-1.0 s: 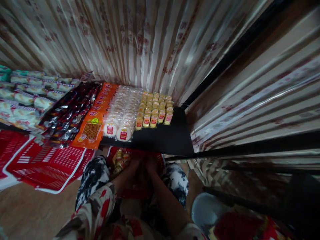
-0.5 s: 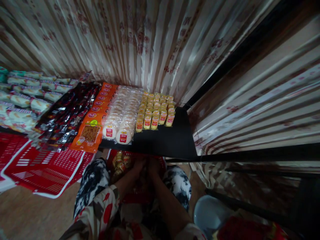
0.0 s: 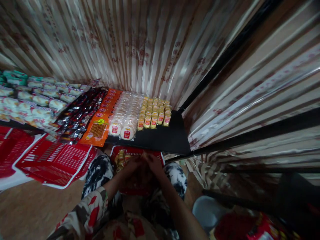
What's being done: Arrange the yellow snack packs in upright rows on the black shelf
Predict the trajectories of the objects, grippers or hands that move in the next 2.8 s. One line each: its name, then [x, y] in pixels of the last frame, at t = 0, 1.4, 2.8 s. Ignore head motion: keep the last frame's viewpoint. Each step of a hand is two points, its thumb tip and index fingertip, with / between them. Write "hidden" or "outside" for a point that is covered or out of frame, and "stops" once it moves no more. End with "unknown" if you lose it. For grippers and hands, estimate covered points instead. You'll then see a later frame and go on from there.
yellow snack pack with red label: hidden [149, 148] [148, 125]
left hand: [143, 163]/[144, 158] [148, 146]/[147, 142] [143, 138]/[147, 131]
right hand: [147, 158]/[145, 155] [152, 151]/[150, 149] [150, 129]/[150, 125]

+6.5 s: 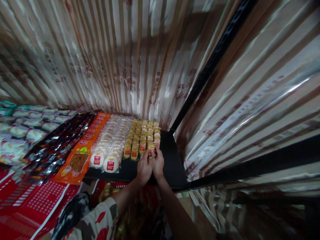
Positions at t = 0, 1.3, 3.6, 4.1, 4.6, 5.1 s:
yellow snack pack with red label: hidden hidden [134, 202] [150, 177] [158, 154] [157, 150]
right hand: [153, 151]/[154, 146] [152, 156]/[152, 148] [139, 210]/[136, 201] [151, 185]/[153, 176] [160, 158]/[161, 152] [159, 153]/[159, 148]

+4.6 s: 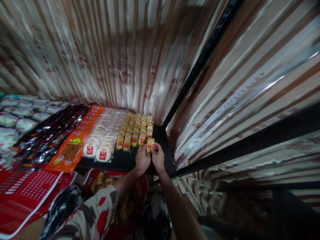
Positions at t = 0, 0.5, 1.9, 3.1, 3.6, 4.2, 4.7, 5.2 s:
yellow snack pack with red label: hidden hidden hidden hidden [124, 181] [137, 152] [137, 146] [135, 144]
left hand: [146, 152]/[147, 145] [146, 149]/[147, 141] [124, 192]/[129, 187] [120, 189]/[122, 190] [120, 172]/[123, 170] [129, 167]/[134, 155] [133, 158]/[136, 149] [132, 156]/[134, 148]
right hand: [152, 148]/[153, 143] [151, 144]/[152, 139] [128, 185]/[125, 182] [126, 192]/[123, 184] [125, 188]/[127, 182] [135, 156]/[137, 153] [137, 150]/[139, 147] [136, 149]/[137, 147]

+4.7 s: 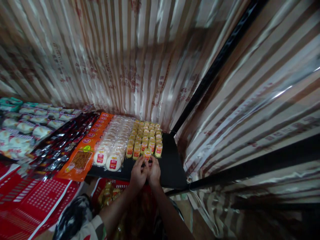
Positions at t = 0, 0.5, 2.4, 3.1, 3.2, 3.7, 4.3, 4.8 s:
yellow snack pack with red label: hidden hidden [129, 201] [138, 191] [140, 190] [152, 186] [154, 179] [153, 174]
left hand: [144, 168]/[146, 159] [143, 166]/[144, 158] [130, 204]/[131, 195] [137, 194]/[135, 183] [139, 192]/[137, 181] [147, 193]/[148, 187] [149, 183]/[148, 171] [151, 172]/[153, 163]
right hand: [147, 160]/[148, 156] [146, 158]/[147, 156] [136, 215]/[132, 203] [142, 199]/[146, 186] [144, 198]/[148, 185] [159, 189]/[160, 179] [161, 179]/[162, 175] [153, 180]/[155, 170]

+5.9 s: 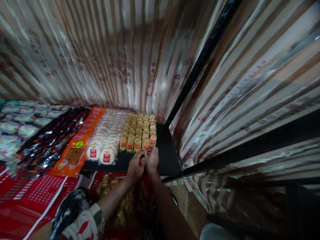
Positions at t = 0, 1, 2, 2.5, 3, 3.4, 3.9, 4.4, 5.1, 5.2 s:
left hand: [143, 160]/[146, 153] [136, 154]/[136, 151] [143, 146]/[131, 138] [145, 147]/[132, 137] stops
right hand: [145, 148]/[148, 147] [146, 150]/[146, 146] [148, 150]/[145, 146] [153, 144]/[151, 139] [134, 127]/[137, 121] [133, 127]/[136, 122] [133, 123]/[137, 119] [131, 121]/[134, 116] [133, 119]/[138, 115] [133, 119]/[137, 115]

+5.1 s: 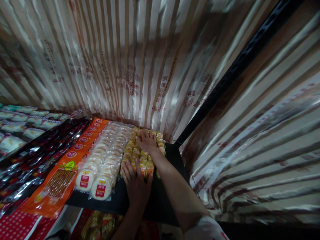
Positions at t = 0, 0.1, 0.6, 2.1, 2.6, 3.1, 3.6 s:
right hand: [137, 136]/[143, 131] [137, 137]/[142, 132] [139, 136]/[144, 131] [166, 153]/[165, 146] [165, 152]/[163, 146] [168, 154]/[167, 147] [171, 151]/[166, 144]

